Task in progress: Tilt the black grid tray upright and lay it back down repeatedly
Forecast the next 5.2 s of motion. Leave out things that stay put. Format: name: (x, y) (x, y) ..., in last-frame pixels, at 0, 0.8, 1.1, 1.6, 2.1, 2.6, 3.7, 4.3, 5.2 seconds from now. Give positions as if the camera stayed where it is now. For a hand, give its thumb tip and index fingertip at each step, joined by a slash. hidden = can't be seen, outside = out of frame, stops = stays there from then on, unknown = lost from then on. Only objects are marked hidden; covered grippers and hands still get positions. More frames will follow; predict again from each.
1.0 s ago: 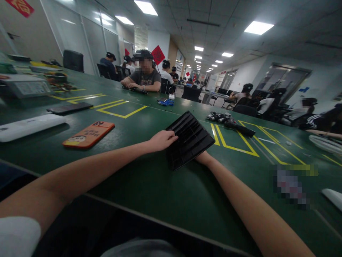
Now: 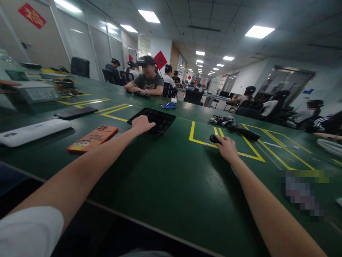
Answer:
black grid tray: (153, 121) (136, 120) (136, 120) (136, 120) (148, 120) (158, 121) (193, 143) stops
small black clamp: (215, 139) (233, 149) (231, 148) (228, 146) (227, 146) (218, 144) hidden hidden hidden
small metal screw: hidden hidden (167, 140) hidden hidden hidden hidden (182, 140) hidden
left hand: (155, 124)/(148, 125) (175, 141)/(179, 138) (188, 163)/(191, 159) (171, 139)/(169, 140) unknown
right hand: (216, 144)/(214, 136) (182, 152)/(181, 145) (218, 142)/(220, 135) (227, 148)/(229, 144) (227, 148)/(229, 144) (218, 146)/(217, 141) (189, 149)/(185, 138) stops

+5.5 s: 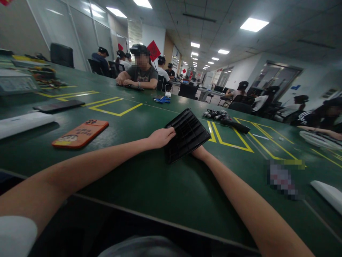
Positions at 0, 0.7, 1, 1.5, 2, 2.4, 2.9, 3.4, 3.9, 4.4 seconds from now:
black grid tray: (186, 135) (186, 134) (186, 135) (181, 127) (132, 115) (131, 114) (131, 114) (131, 114) (133, 115) (143, 116)
small black clamp: hidden hidden hidden hidden (212, 136) (217, 138) (214, 138) (213, 136) (213, 137) (203, 137)
left hand: (175, 133)/(173, 137) (175, 132)/(171, 137) (171, 128)/(169, 130) (172, 130)/(167, 125) (138, 112)/(132, 112) (165, 130)/(172, 128) (185, 151)/(186, 148) (162, 128)/(163, 132) (136, 114)/(129, 115) (143, 118)/(137, 119)
right hand: (181, 142)/(179, 133) (181, 141)/(178, 131) (181, 141)/(179, 130) (186, 138)/(183, 129) (213, 138)/(213, 133) (177, 142)/(176, 136) (215, 139)/(218, 135) (214, 140)/(217, 136) (213, 139)/(216, 133) (202, 139)/(203, 133)

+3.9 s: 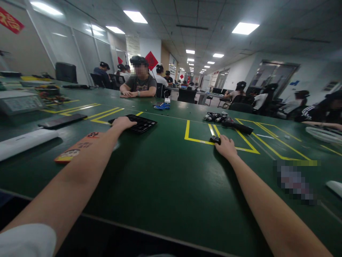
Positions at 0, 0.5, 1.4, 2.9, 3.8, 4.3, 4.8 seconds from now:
black grid tray: (134, 124) (144, 124) (186, 143) stops
small black clamp: (216, 140) (205, 141) hidden hidden hidden hidden hidden
left hand: (137, 122)/(130, 125) (144, 126)/(138, 128) (179, 146)/(178, 141) (172, 143)/(175, 141) (176, 140)/(171, 144) (176, 138)/(170, 146) (174, 142)/(174, 143)
right hand: (216, 142)/(219, 136) (204, 143)/(205, 137) (183, 149)/(179, 137) stops

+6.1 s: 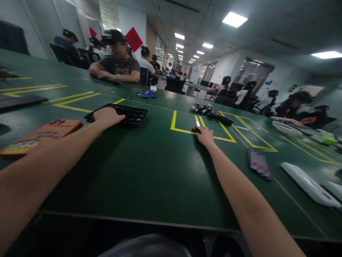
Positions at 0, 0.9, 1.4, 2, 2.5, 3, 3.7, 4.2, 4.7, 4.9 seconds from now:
black grid tray: (119, 115) (114, 115) (114, 115) (118, 117) (120, 115) (157, 116) (167, 131) (169, 132) stops
small black clamp: (198, 130) (197, 131) (195, 131) (195, 132) (186, 131) (174, 131) hidden hidden hidden hidden
small metal screw: hidden (150, 128) hidden hidden hidden hidden hidden hidden (159, 129) hidden
left hand: (125, 114)/(118, 115) (176, 154)/(178, 152) (146, 129)/(149, 134) (119, 109)/(112, 112) (129, 117)/(119, 118) (149, 120)/(145, 120) (162, 136)/(159, 131) (131, 117)/(131, 113) (158, 129)/(158, 130) (158, 131)/(159, 131)
right hand: (198, 132)/(197, 127) (197, 134)/(198, 129) (196, 134)/(196, 129) (195, 134)/(196, 129) (187, 134)/(187, 128) (174, 136)/(173, 128) (167, 140)/(163, 131) stops

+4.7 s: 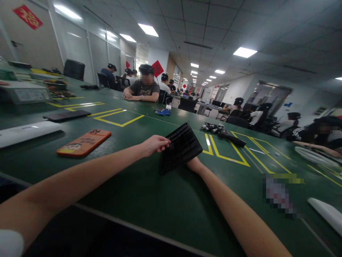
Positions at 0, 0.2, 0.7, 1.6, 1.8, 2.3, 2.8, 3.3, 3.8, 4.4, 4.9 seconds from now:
black grid tray: (181, 147) (181, 147) (181, 147) (181, 147) (181, 148) (181, 147) (175, 136) (138, 125) stops
small black clamp: hidden hidden hidden hidden hidden hidden (188, 146) (207, 148) stops
small metal screw: (172, 143) hidden hidden hidden hidden hidden hidden hidden hidden (158, 144) hidden
left hand: (171, 143)/(171, 144) (171, 145)/(171, 145) (173, 145)/(169, 148) (172, 145)/(169, 149) (171, 147)/(171, 147) (174, 148)/(172, 145) (167, 139)/(163, 136) (141, 124)/(135, 125) (159, 146)/(168, 145) (177, 167)/(180, 164) (165, 146)/(162, 144)
right hand: (178, 153)/(175, 143) (178, 154)/(174, 144) (177, 154)/(175, 143) (178, 154)/(175, 144) (179, 154)/(175, 145) (178, 154)/(174, 146) (187, 150)/(184, 143) (208, 150)/(207, 145) (203, 151)/(205, 145) (209, 152)/(212, 147) (208, 151)/(210, 148)

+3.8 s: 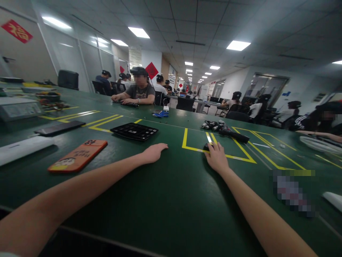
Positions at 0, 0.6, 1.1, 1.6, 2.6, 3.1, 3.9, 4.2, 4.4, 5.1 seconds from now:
black grid tray: (135, 131) (135, 131) (135, 131) (135, 131) (141, 135) (154, 142) (184, 152) stops
small black clamp: (209, 148) (211, 148) (211, 148) (211, 148) (207, 150) (193, 150) hidden hidden hidden hidden
small metal screw: hidden (158, 150) hidden hidden hidden hidden hidden hidden (173, 150) hidden
left hand: (159, 151)/(168, 148) (179, 172)/(183, 168) (166, 150)/(162, 149) (155, 140)/(154, 143) (143, 133)/(134, 134) (153, 143)/(147, 141) (173, 148)/(173, 147) (168, 150)/(167, 150) (174, 149)/(170, 150) (174, 150)/(172, 151)
right hand: (206, 151)/(207, 145) (212, 151)/(214, 146) (211, 151)/(213, 147) (211, 150)/(213, 147) (208, 152)/(209, 147) (193, 154)/(192, 147) (180, 156)/(176, 146) stops

